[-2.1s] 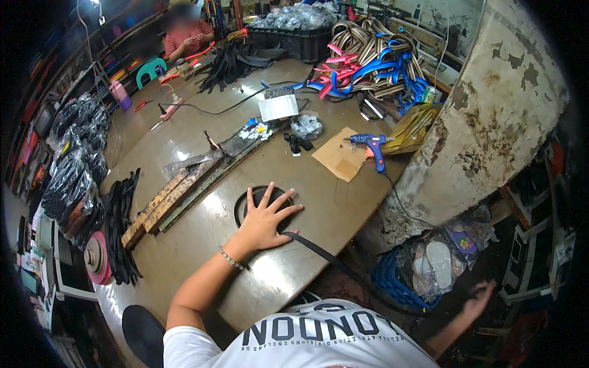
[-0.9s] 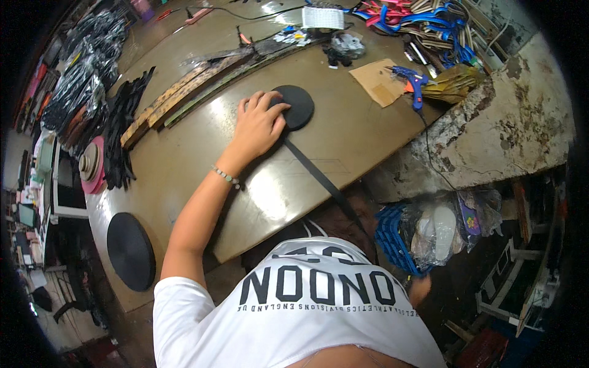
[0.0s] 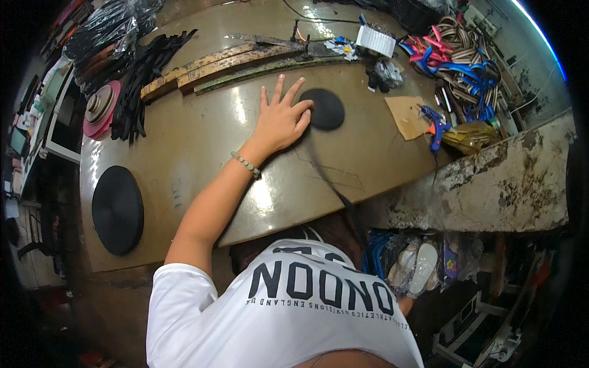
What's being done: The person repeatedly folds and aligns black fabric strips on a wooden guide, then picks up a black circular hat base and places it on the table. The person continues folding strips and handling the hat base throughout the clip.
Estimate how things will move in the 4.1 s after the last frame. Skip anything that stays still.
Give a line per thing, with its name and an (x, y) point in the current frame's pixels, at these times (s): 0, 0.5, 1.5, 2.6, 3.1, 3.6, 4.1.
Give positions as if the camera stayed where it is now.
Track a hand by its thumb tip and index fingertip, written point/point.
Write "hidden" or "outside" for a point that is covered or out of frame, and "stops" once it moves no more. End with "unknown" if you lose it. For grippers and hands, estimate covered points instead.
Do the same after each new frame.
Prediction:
small roll of black webbing: (321, 109) (298, 102) (289, 99) (290, 104) (294, 98) stops
bunch of black webbing strips: hidden hidden hidden hidden hidden (214, 112) (230, 56)
left hand: (307, 115)/(309, 106) (306, 121)/(300, 98) (298, 120)/(284, 95) (299, 119)/(285, 97) (341, 140)/(336, 124) (189, 110)/(195, 108) (167, 83)/(171, 91)
right hand: (401, 282)/(406, 286) (313, 160)/(316, 155) (304, 161)/(306, 149) (385, 218)/(385, 199) (389, 179)/(409, 153) (259, 120)/(261, 127) (314, 25)/(315, 30)

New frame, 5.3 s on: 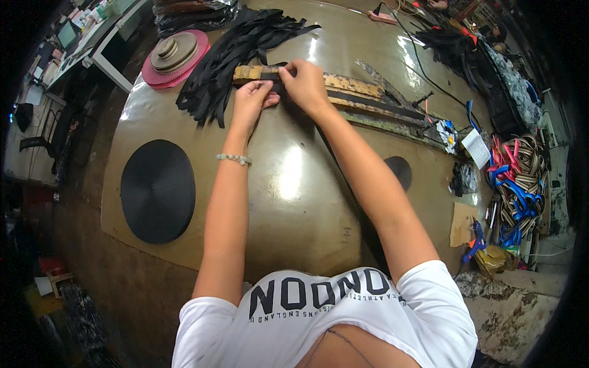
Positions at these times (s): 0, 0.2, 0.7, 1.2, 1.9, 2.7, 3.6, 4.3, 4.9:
bunch of black webbing strips: (350, 98) (349, 98) (359, 97) (350, 96) (368, 102) (347, 97) stops
right hand: (280, 68)/(288, 71) (280, 72)/(286, 73) (448, 112)/(446, 120) (440, 116)/(446, 121) (293, 80)/(299, 79) (427, 124)/(431, 130) (426, 88)/(429, 95) (435, 92)/(437, 100) (274, 73)/(283, 71)

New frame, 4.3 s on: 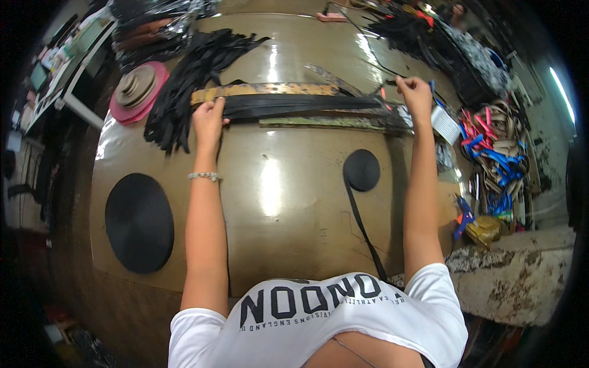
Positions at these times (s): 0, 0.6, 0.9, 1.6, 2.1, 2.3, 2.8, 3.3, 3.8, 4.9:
bunch of black webbing strips: (302, 107) (304, 104) (306, 101) (302, 104) (302, 106) (297, 108) (302, 103) (294, 104) (315, 106) (311, 106)
right hand: (391, 79)/(394, 87) (229, 92)/(238, 89) (394, 91)/(398, 99) (394, 80)/(397, 87) (235, 89)/(241, 89) (266, 81)/(275, 77) (387, 111)/(388, 115) (281, 66)/(287, 69) (255, 84)/(263, 83) (265, 71)/(269, 71)

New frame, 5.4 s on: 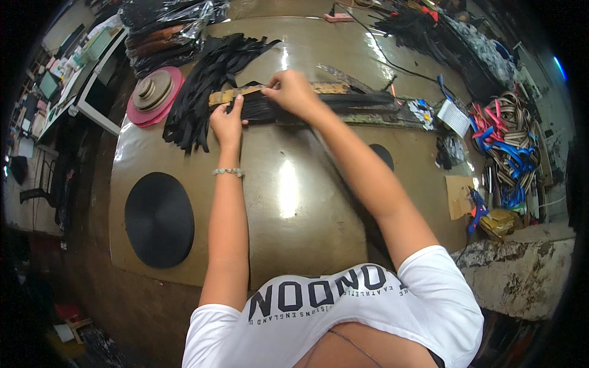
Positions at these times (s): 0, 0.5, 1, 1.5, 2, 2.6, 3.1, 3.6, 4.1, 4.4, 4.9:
bunch of black webbing strips: (329, 103) (315, 103) (312, 105) (322, 105) (318, 104) (310, 105) (327, 105) (317, 105) stops
right hand: (269, 91)/(276, 87) (397, 104)/(399, 111) (335, 60)/(340, 65) (258, 90)/(270, 88) (398, 100)/(401, 111) (302, 62)/(310, 68) (258, 88)/(265, 86) (400, 105)/(400, 108) (367, 53)/(370, 59) (245, 90)/(253, 90) (388, 83)/(387, 84)

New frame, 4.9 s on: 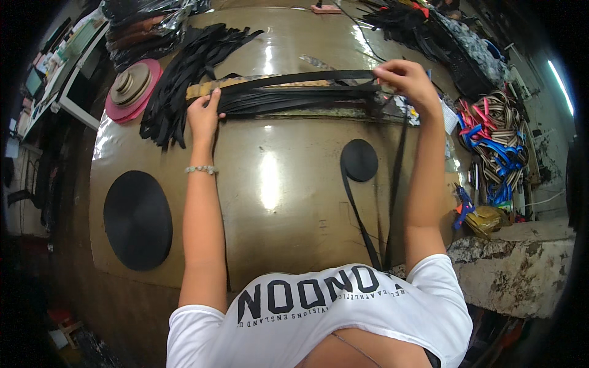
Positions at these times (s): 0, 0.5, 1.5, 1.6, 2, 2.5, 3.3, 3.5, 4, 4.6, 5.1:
right hand: (374, 76)/(374, 77) (383, 102)/(384, 105) (266, 76)/(274, 71) (337, 65)/(342, 68) (386, 100)/(387, 108) (374, 59)/(379, 63) (388, 75)/(390, 82) (387, 99)/(389, 107) (399, 83)/(405, 87) (227, 82)/(238, 81) (399, 86)/(401, 94)

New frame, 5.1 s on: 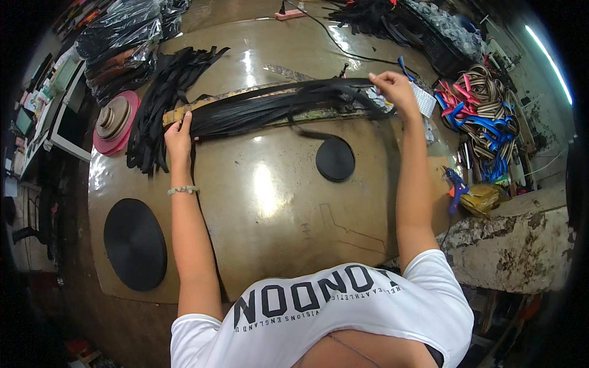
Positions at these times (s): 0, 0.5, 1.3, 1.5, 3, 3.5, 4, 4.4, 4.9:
small roll of black webbing: (335, 160) (335, 160) (330, 162) (306, 168) (336, 159) stops
right hand: (366, 78)/(370, 86) (358, 94)/(363, 99) (430, 87)/(434, 91) (391, 87)/(392, 93) (356, 99)/(359, 103) (200, 97)/(211, 97) (232, 95)/(241, 91) (359, 88)/(361, 93) (365, 99)/(373, 103)

